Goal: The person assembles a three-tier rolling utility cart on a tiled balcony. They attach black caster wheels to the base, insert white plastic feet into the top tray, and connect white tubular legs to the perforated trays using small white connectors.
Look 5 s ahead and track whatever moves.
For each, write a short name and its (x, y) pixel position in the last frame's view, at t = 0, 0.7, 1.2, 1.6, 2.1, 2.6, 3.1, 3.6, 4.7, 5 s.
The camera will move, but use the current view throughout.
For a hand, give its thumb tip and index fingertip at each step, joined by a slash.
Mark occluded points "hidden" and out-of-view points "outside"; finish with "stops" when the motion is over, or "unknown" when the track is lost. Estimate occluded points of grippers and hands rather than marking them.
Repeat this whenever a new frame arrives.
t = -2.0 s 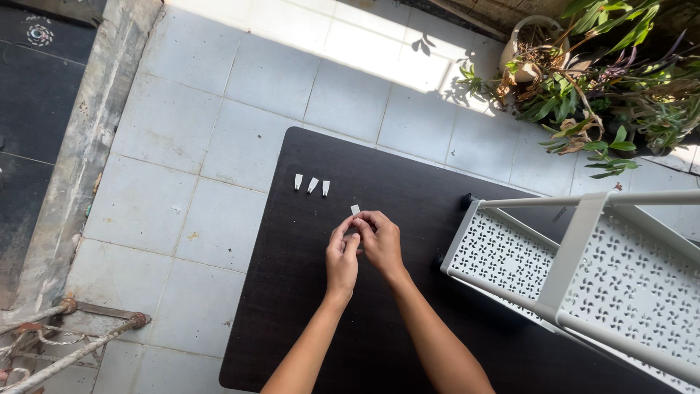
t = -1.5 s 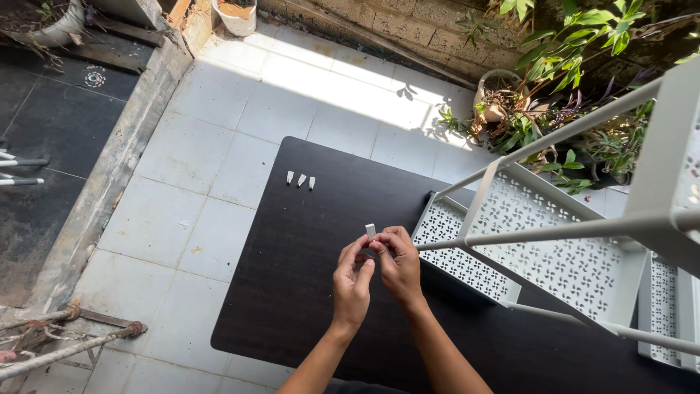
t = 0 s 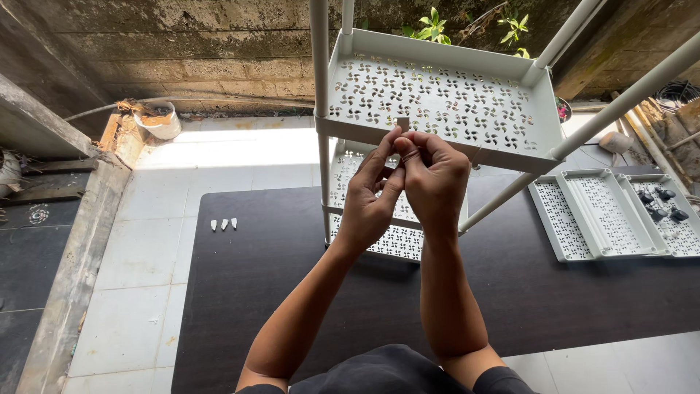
small white plastic hook: (402, 125) (401, 142) (382, 132) stops
small white plastic hook: (234, 223) (234, 223) (234, 223) (234, 223) (234, 223) (234, 223) (223, 229) (243, 181) outside outside
left hand: (401, 171)/(396, 130) (391, 185)/(393, 143) (387, 193)/(385, 150) (322, 230)/(315, 194) (236, 270)/(231, 258) (232, 248)/(230, 246) (228, 238)/(225, 234) (257, 220)/(240, 193) outside outside
right hand: (403, 139)/(402, 136) (395, 156)/(396, 149) (392, 176)/(404, 156) (321, 212)/(319, 201) (238, 253)/(240, 247) (228, 245)/(236, 239) (221, 235)/(225, 232) (238, 196)/(241, 193) outside outside

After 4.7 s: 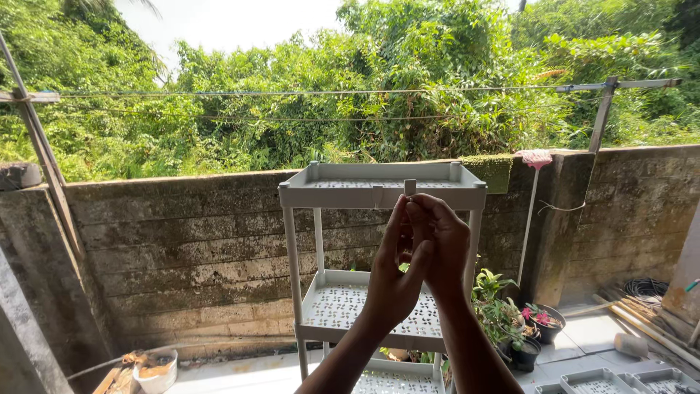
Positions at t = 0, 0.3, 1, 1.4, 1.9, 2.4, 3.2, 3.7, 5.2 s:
left hand: (426, 245)/(401, 197) (425, 230)/(408, 191) (420, 232)/(406, 195) (421, 244)/(405, 202) (392, 217)/(387, 184) (373, 209)/(369, 184) (358, 203)/(357, 176) (340, 286)/(322, 258) outside
right hand: (412, 206)/(409, 199) (415, 191)/(414, 188) (413, 197)/(412, 195) (415, 206)/(414, 204) (398, 214)/(410, 182) (399, 208)/(409, 182) (399, 205)/(406, 175) (384, 274)/(386, 247) outside

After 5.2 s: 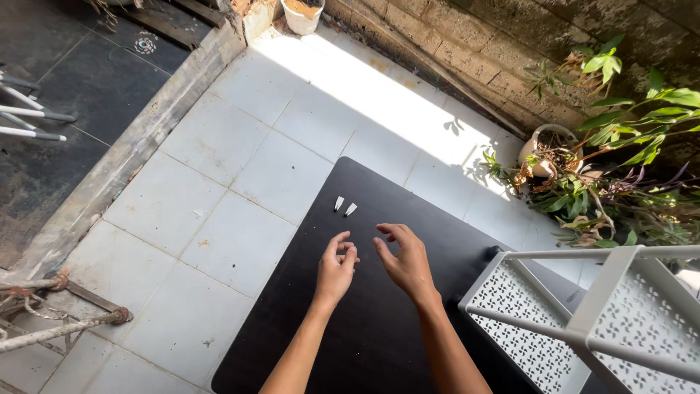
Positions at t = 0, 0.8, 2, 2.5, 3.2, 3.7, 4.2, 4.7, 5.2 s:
small white plastic hook: (350, 209) (356, 209) (527, 369) outside outside outside outside outside outside
left hand: (354, 248)/(350, 234) (351, 228)/(352, 221) outside/(520, 377) outside outside outside outside outside outside
right hand: (376, 241)/(379, 228) (353, 216)/(355, 217) (520, 374)/(508, 365) outside outside outside outside outside outside

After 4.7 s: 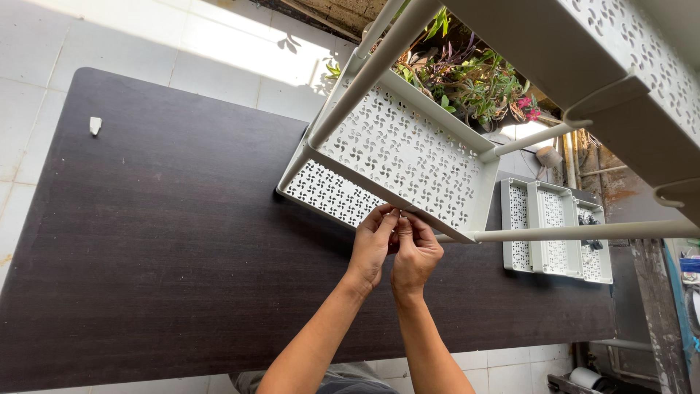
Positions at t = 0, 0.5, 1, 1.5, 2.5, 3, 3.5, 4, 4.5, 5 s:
small white plastic hook: (405, 210) (415, 219) (433, 216) (434, 216) hidden hidden hidden (395, 216) stops
small white plastic hook: (95, 126) (95, 126) (95, 126) (95, 126) (95, 126) (85, 134) (156, 161) (303, 204) (358, 190) (360, 187)
left hand: (395, 211)/(403, 212) (410, 220)/(413, 221) (418, 218)/(425, 228) (420, 220)/(429, 227) (96, 167)/(87, 152) (93, 159)/(98, 143) (160, 191)/(166, 178) (287, 239)/(299, 211) (334, 223)/(348, 197) (337, 217)/(352, 193)
right hand: (405, 220)/(402, 212) (416, 229)/(415, 222) (427, 227)/(439, 209) (435, 220)/(438, 210) (98, 152)/(107, 145) (99, 148)/(102, 149) (170, 180)/(169, 182) (304, 225)/(303, 223) (354, 207)/(350, 204) (355, 204)/(350, 202)

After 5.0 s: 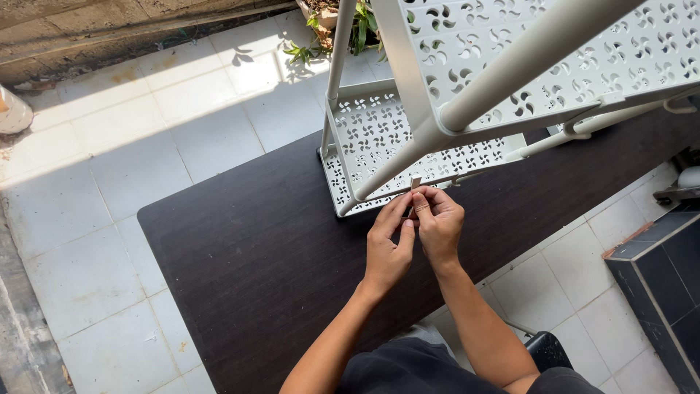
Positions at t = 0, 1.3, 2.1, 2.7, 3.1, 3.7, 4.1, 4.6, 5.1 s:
white tiered rolling cart: (459, 104) (441, 91) (366, 77) (362, 66) (355, 66) (268, 95) (238, 108) (229, 108) (255, 212)
left hand: (410, 222)/(410, 193) (423, 191)/(426, 178) (409, 185)/(415, 179) (418, 185)/(417, 182) (416, 193)/(413, 190) (370, 234)/(369, 230) (335, 244)/(337, 233) (345, 240)/(334, 230) (511, 263)/(492, 244)
right hand: (416, 194)/(411, 195) (470, 176)/(471, 171) (483, 166)/(475, 164) (491, 170)/(483, 167) (485, 180)/(482, 171) (436, 201)/(431, 193) (414, 213)/(410, 203) (412, 207)/(406, 196) (520, 241)/(514, 221)

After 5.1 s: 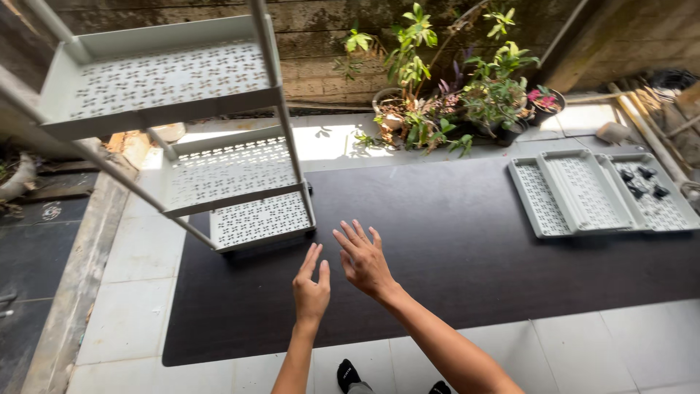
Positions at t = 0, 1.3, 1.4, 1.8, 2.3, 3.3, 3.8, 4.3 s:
perforated white tray with tubes: (585, 192) (585, 192) (585, 192) (585, 192) (579, 189) (564, 196) (544, 202) (501, 213)
left hand: (325, 262)/(320, 245) (591, 279)/(590, 267) (597, 265)/(595, 252) (605, 240)/(600, 232) (586, 221)/(570, 213) (570, 216)/(561, 211) (555, 225)/(547, 220) (514, 239)/(504, 233)
right hand: (345, 254)/(336, 231) (611, 288)/(609, 268) (612, 273)/(611, 254) (636, 240)/(633, 229) (647, 209)/(647, 202) (632, 214)/(633, 218) (612, 218)/(606, 214) (567, 226)/(566, 227)

